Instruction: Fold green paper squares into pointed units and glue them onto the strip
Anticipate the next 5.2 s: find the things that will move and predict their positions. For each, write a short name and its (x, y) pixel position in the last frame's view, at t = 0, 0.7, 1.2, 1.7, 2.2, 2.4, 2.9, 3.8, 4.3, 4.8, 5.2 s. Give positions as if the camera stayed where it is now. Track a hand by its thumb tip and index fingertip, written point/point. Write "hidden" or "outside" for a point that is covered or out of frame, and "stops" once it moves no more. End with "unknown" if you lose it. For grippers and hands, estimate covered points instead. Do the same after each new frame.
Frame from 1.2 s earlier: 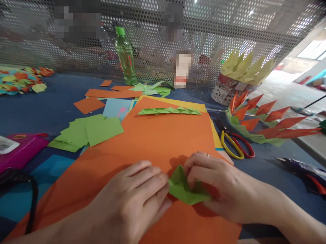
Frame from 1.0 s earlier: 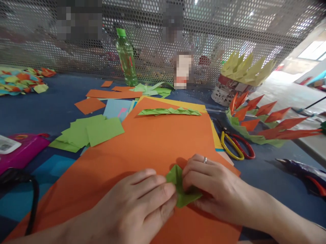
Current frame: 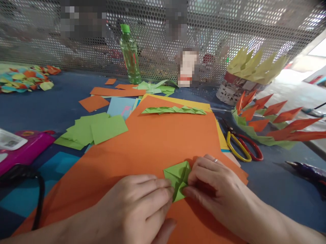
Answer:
folded green origami paper: (179, 181) (180, 180) (180, 179) (180, 179) (180, 180) (180, 180) (180, 180) (181, 181) (184, 171) (187, 170) (187, 171)
left hand: (173, 207)/(177, 206) (178, 209)/(183, 201) (184, 214)/(184, 200) (183, 213)/(181, 204) (180, 228)/(178, 212) (183, 225)/(180, 211) (176, 223)/(177, 211) (180, 219)/(178, 207) (182, 219)/(183, 204) (180, 213)/(186, 185) (181, 214)/(184, 184)
right hand: (189, 187)/(195, 193) (188, 186)/(196, 192) (189, 186)/(195, 187) (191, 187)/(195, 185) (194, 189)/(193, 181) (188, 191)/(190, 182) (200, 191)/(191, 178) (202, 177)/(184, 170) (195, 177)/(198, 182) (198, 182)/(187, 182) (197, 178)/(192, 187)

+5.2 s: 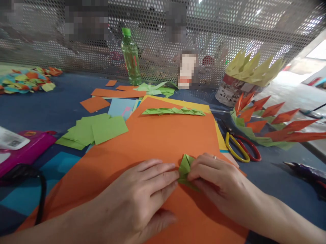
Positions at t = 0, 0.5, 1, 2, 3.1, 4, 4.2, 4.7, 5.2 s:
folded green origami paper: (186, 171) (187, 171) (187, 170) (187, 169) (189, 171) (191, 175) (191, 175) (189, 176) (188, 177)
left hand: (180, 212)/(183, 183) (182, 211)/(182, 184) (179, 207)/(180, 183) (180, 205)/(181, 185) (190, 220)/(182, 187) (178, 215)/(182, 185) (178, 216)/(182, 184) (187, 228)/(188, 193) (183, 231)/(186, 197)
right hand: (196, 177)/(191, 186) (201, 180)/(188, 189) (193, 185)/(191, 189) (199, 189)/(192, 197) (207, 189)/(203, 205) (218, 176)/(190, 173) (214, 175)/(193, 177) (201, 187)/(198, 194) (201, 187)/(194, 194)

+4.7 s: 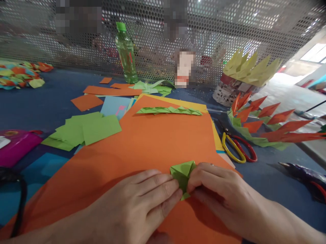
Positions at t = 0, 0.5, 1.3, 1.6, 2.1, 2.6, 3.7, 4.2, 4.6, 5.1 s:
folded green origami paper: (183, 179) (183, 180) (185, 179) (184, 179) (184, 179) (186, 179) (186, 179) (186, 180) (189, 183) (187, 188)
left hand: (180, 235)/(182, 196) (176, 239)/(180, 201) outside/(185, 204) outside/(183, 203) (176, 242)/(185, 201) outside/(186, 202) outside/(186, 203) (187, 236)/(186, 200) (184, 232)/(186, 200) (175, 214)/(177, 182)
right hand: (196, 190)/(193, 198) (196, 190)/(189, 198) (199, 197)/(195, 200) (200, 192)/(194, 199) (200, 195)/(197, 207) (208, 191)/(204, 204) (208, 201)/(203, 211) (210, 183)/(185, 181) (209, 176)/(193, 179) (199, 195)/(192, 190)

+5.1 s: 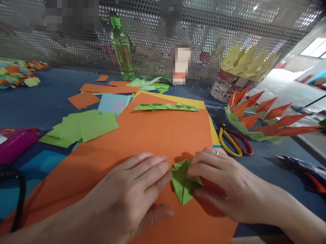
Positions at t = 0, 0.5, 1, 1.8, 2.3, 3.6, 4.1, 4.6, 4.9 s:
left hand: (171, 205)/(173, 176) (179, 223)/(182, 195) (175, 224)/(181, 199) (171, 231)/(182, 205) (180, 229)/(176, 197) (185, 227)/(184, 195) (186, 232)/(178, 204) (183, 229)/(177, 200) (180, 229)/(178, 200)
right hand: (195, 188)/(189, 183) (195, 191)/(193, 193) (196, 194)/(188, 201) (191, 189)/(184, 196) (193, 188)/(181, 195) (195, 191)/(186, 200) (204, 187)/(197, 203) (206, 193)/(198, 205) (201, 197)/(199, 205)

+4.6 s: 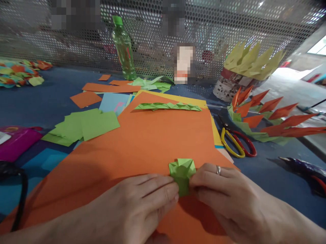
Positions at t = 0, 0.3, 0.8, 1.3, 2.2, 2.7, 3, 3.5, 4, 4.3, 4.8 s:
left hand: (183, 232)/(178, 201) (180, 231)/(179, 201) (181, 230)/(178, 200) (181, 231)/(178, 197) (173, 231)/(181, 197) (171, 220)/(186, 201) (173, 223)/(183, 200) (172, 216)/(182, 201) (167, 226)/(182, 202) (184, 242)/(185, 199) (178, 225)/(188, 198)
right hand: (207, 195)/(199, 207) (202, 199)/(200, 207) (205, 197)/(190, 201) (202, 173)/(187, 176) (197, 184)/(187, 190) (197, 183)/(187, 190) (198, 184)/(190, 195) (199, 187)/(197, 201) (201, 192)/(206, 207) (199, 192)/(205, 208) (207, 193)/(201, 201)

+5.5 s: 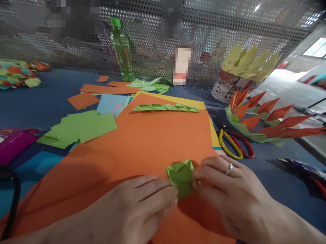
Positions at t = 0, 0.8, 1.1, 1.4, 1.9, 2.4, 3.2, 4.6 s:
folded green origami paper: (181, 178) (182, 181) (171, 188) (166, 190) (171, 180) (171, 174) (171, 173) (168, 172)
left hand: (186, 233)/(176, 209) (156, 195)/(174, 173) (159, 181)/(166, 188) (149, 178)/(162, 189) (157, 186)/(167, 192) (155, 168)/(154, 181) (154, 167)/(151, 181) (150, 171)/(172, 165)
right hand: (210, 187)/(199, 198) (193, 171)/(195, 177) (185, 182)/(185, 188) (188, 190)/(179, 194) (185, 186)/(184, 193) (178, 174)/(190, 179) (177, 175)/(191, 178) (187, 170)/(181, 172)

